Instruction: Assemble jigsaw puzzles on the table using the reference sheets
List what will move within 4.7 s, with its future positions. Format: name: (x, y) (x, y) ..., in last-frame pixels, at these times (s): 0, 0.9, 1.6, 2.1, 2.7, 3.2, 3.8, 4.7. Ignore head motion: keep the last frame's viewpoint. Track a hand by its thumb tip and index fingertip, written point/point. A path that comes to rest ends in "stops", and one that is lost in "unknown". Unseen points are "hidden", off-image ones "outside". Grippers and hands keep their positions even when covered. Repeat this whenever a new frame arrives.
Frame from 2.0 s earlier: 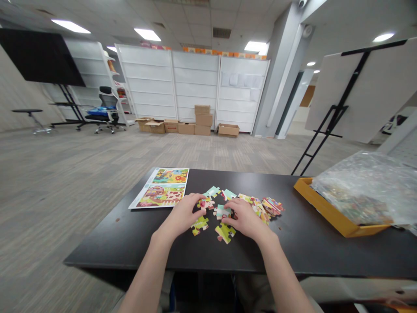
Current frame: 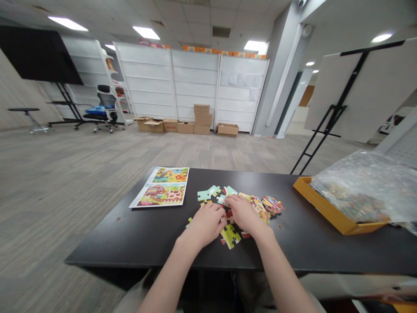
green puzzle piece with brown tab: (231, 236) (236, 244) hidden hidden hidden hidden hidden hidden
cow-spotted puzzle piece with green edge: hidden (249, 226) (267, 242) stops
green grass puzzle piece: hidden hidden hidden hidden hidden (259, 219) (259, 219) (243, 235)
pink and red striped puzzle piece: (273, 204) (272, 203) (276, 202) (277, 205) (296, 209) (301, 212) stops
left hand: (224, 220)/(224, 223) (250, 237)/(246, 221) (265, 253)/(264, 244) (268, 256)/(263, 243) (271, 255)/(266, 244) (257, 228)/(259, 215) (258, 227)/(259, 213) (251, 256)/(248, 232)
right hand: (232, 208)/(223, 203) (269, 207)/(267, 200) (273, 204)/(274, 201) (278, 207)/(279, 204) (291, 208)/(291, 206) (269, 208)/(265, 204) (280, 202)/(278, 198) (263, 203)/(261, 199)

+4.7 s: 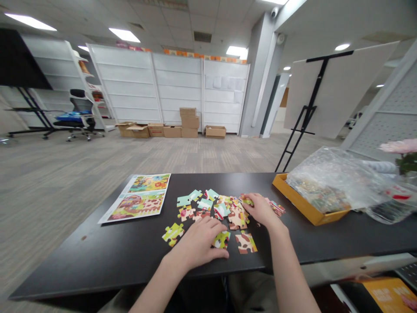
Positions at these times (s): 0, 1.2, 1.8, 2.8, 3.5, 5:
pale blue puzzle piece with red stripe: (221, 210) (221, 210) (221, 210) (223, 211) (220, 227) hidden
left hand: (229, 259)/(227, 235) (234, 265)/(226, 240) (235, 265)/(226, 242) (222, 219)/(223, 206) (218, 235)/(222, 227) (228, 219)/(228, 199)
right hand: (244, 203)/(242, 199) (248, 195)/(248, 194) (247, 195)/(246, 195) (264, 221)/(262, 212) (247, 205)/(241, 203) (236, 207)/(234, 201)

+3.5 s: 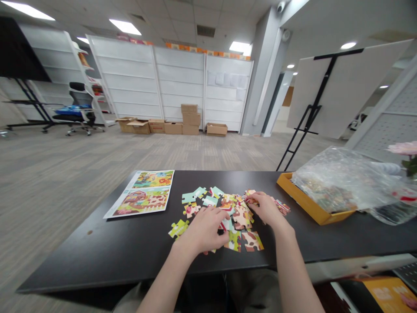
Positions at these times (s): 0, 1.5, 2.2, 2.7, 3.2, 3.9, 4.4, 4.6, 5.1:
pale blue puzzle piece with red stripe: (227, 224) hidden hidden hidden (221, 210) stops
brown and cream puzzle piece: hidden (238, 205) (255, 210) (260, 210) (269, 228) (272, 229) (288, 225) (292, 228) (306, 227)
left hand: (224, 232)/(228, 224) (235, 216)/(235, 197) (237, 219)/(240, 208) (236, 218)/(238, 216) (247, 230)/(248, 222) (256, 242)/(254, 234) (267, 251)/(265, 238) (262, 246)/(259, 235) (256, 237)/(252, 231)
right hand: (252, 203)/(246, 201) (243, 205)/(240, 198) (257, 209)/(258, 206) (261, 208)/(264, 206) (268, 221)/(271, 219) (271, 224)/(277, 222) (285, 221)/(290, 222) (288, 225)/(294, 226) (304, 222)/(306, 223)

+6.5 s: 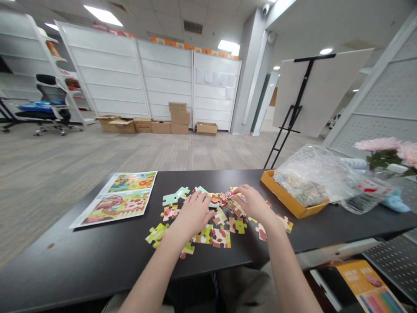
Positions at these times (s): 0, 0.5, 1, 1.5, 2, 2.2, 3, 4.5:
yellow and pink puzzle piece: hidden (211, 198) (218, 183) (216, 184) (217, 184) (217, 184) (205, 177) (203, 181)
orange and blue roof puzzle piece: hidden hidden (221, 180) (220, 181) (228, 175) (229, 178) stops
red barn puzzle piece: hidden hidden (220, 199) (220, 199) (220, 199) (220, 199) (220, 199) (214, 188)
left hand: (213, 211)/(213, 201) (206, 216)/(206, 208) (205, 219)/(205, 211) (202, 218)/(204, 211) (202, 219)/(204, 212) (203, 220)/(204, 215) (207, 222)/(206, 217) (208, 223)/(207, 219)
right hand: (235, 198)/(232, 197) (214, 207)/(210, 198) (219, 191)/(217, 185) (218, 188)/(217, 182) (226, 179)/(228, 177) (228, 178)/(230, 178) (204, 180)/(208, 180) (211, 185)/(217, 182)

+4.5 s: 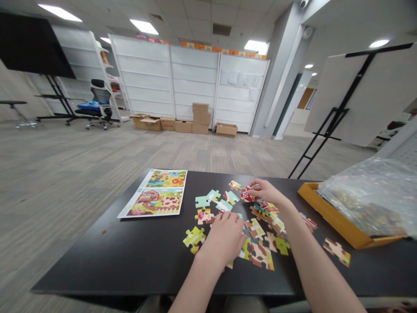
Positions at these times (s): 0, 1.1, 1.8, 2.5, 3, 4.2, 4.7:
right hand: (245, 192)/(250, 188) (247, 200)/(245, 190) (247, 195)/(244, 194) (266, 211)/(263, 205) (246, 199)/(249, 198) (263, 190)/(262, 191) (272, 206)/(269, 197)

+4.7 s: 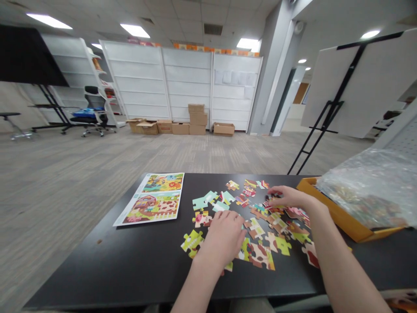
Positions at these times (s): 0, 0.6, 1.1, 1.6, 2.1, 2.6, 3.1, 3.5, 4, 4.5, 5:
yellow-green puzzle piece: hidden (274, 200) (280, 192) hidden hidden hidden hidden (279, 191) (279, 191) (279, 191) (275, 189)
red barn window puzzle piece: (268, 203) (267, 204) (267, 204) (267, 204) (262, 194) (260, 193) stops
left hand: (244, 229)/(242, 229) (247, 228)/(246, 230) (242, 228)/(242, 231) (242, 230)/(241, 232) (242, 231)/(241, 232) (241, 231)/(240, 232) (241, 230)/(240, 232) (252, 233)/(251, 234) stops
right hand: (270, 203)/(268, 195) (271, 199)/(269, 194) (281, 188)/(280, 187) (276, 211)/(272, 199) (267, 192)/(269, 192) (263, 198)/(262, 193) (269, 204)/(272, 202) (282, 209)/(280, 200) (291, 207)/(285, 198) (288, 202)/(289, 198) (285, 198)/(281, 194)

